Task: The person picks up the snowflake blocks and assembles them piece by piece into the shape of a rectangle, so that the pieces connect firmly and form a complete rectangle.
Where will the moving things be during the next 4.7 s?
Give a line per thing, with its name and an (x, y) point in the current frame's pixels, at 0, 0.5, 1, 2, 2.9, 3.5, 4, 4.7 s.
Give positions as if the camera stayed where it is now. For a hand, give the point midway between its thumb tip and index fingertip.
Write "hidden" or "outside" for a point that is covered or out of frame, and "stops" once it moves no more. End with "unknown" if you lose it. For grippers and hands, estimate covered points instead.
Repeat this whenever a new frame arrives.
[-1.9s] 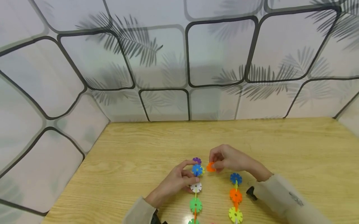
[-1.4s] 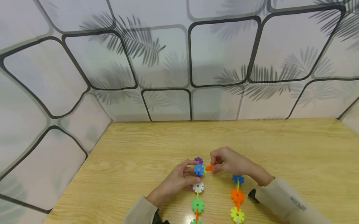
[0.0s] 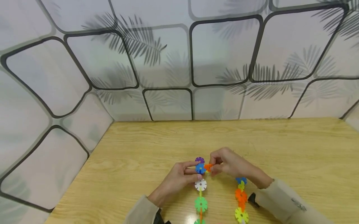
chain of multicolored snowflake blocks: (201, 185) (201, 186) (199, 189) (200, 192) (199, 191) (199, 190) (199, 188) (198, 187)
orange snowflake block: (209, 167) (208, 169) (208, 172) (209, 176) (208, 174) (208, 173) (207, 170) (206, 169)
purple snowflake block: (200, 161) (200, 161) (200, 161) (200, 161) (201, 160) (209, 153) (215, 160) (215, 167)
left hand: (201, 168) (202, 171) (201, 173) (203, 176) (202, 175) (203, 175) (201, 174) (201, 172)
right hand: (212, 170) (211, 173) (211, 160) (202, 158) (201, 159) (207, 153) (212, 158) (212, 165)

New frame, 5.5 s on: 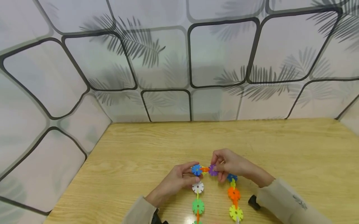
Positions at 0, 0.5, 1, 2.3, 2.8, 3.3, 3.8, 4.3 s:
chain of multicolored snowflake blocks: (198, 187) (198, 188) (199, 189) (192, 184) (183, 178) stops
orange snowflake block: (205, 169) (206, 171) (206, 171) (198, 166) (190, 162) stops
purple snowflake block: (214, 170) (213, 171) (213, 172) (206, 166) (197, 162) stops
left hand: (199, 170) (199, 171) (199, 171) (193, 166) (185, 161) (187, 160) stops
right hand: (212, 167) (212, 167) (212, 168) (209, 160) (206, 168) stops

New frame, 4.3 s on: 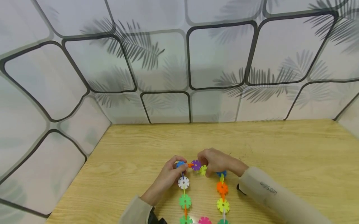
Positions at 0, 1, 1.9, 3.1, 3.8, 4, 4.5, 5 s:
chain of multicolored snowflake blocks: (183, 182) (186, 185) (190, 188) (189, 188) (190, 189) stops
orange snowflake block: (190, 165) (191, 167) (192, 168) (192, 169) (194, 170) stops
purple snowflake block: (196, 165) (197, 167) (199, 168) (199, 170) (201, 170) stops
left hand: (187, 163) (192, 164) (194, 167) (194, 168) (196, 170) (197, 170) (201, 168) (201, 168)
right hand: (204, 170) (209, 166) (209, 168) (217, 165) (216, 165) stops

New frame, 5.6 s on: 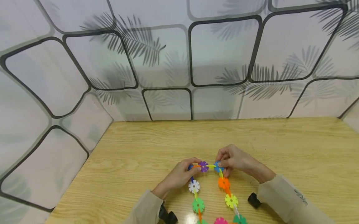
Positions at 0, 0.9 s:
chain of multicolored snowflake blocks: (194, 186) (194, 178)
left hand: (203, 166) (200, 158)
right hand: (216, 165) (218, 157)

